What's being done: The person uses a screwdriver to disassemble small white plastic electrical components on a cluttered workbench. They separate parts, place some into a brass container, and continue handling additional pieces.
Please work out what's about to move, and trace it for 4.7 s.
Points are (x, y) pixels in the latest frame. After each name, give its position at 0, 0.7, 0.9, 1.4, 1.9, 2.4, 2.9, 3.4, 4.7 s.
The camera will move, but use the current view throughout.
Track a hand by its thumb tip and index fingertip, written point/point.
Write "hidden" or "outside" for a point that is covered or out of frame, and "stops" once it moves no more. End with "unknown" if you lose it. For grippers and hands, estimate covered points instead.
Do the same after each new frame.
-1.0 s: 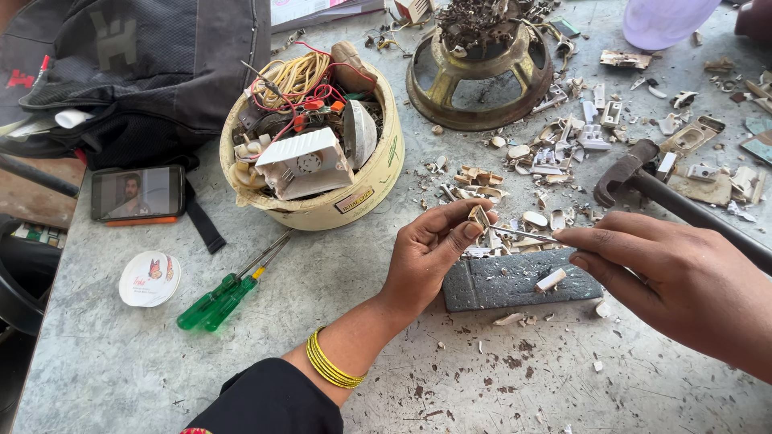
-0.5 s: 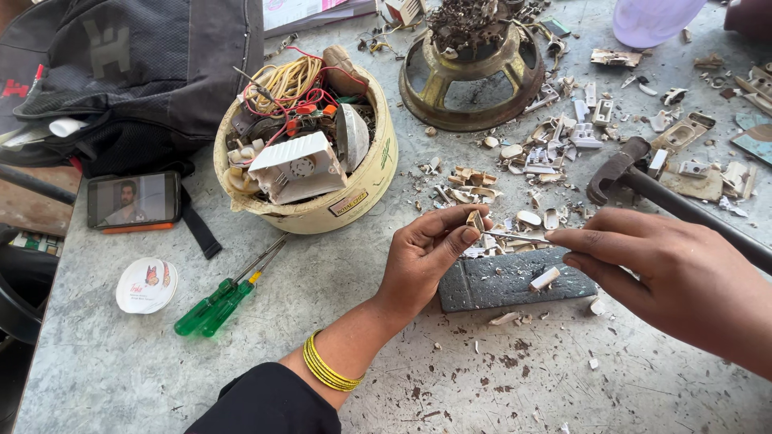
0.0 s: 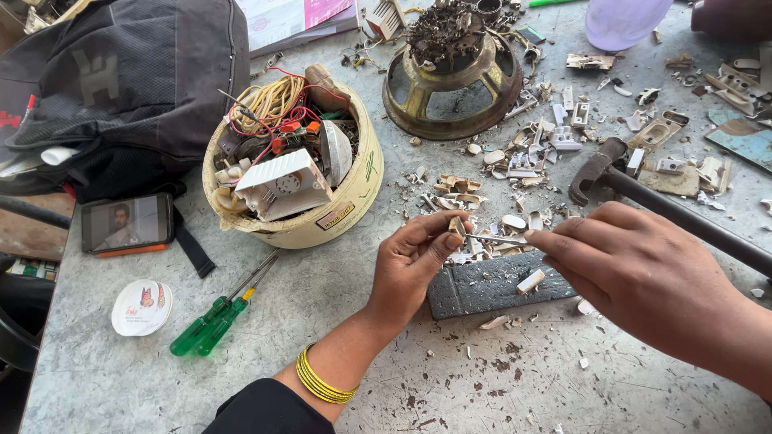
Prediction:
green-handled screwdriver: (531, 242) (547, 244) (559, 235) (545, 320) (539, 326) (542, 329) (548, 327) (525, 64) (392, 92)
small white plastic switch piece: (457, 227) (464, 235) (459, 230) (499, 278) (498, 277) (500, 277) (500, 274) (456, 217) (421, 201)
left hand: (456, 243)/(465, 218) (461, 249)/(468, 224) (456, 246)/(463, 219) (498, 294)/(504, 268) (499, 296)/(504, 266) (500, 295)/(505, 265) (497, 290)/(502, 263) (453, 229)/(455, 211) (416, 209)/(424, 185)
right hand: (557, 272)/(532, 234) (557, 269)/(556, 232) (562, 260)/(572, 232) (523, 302)/(520, 280) (526, 317)/(511, 282) (525, 316)/(514, 282) (531, 312)/(520, 281) (510, 84)/(518, 83) (389, 122)/(383, 100)

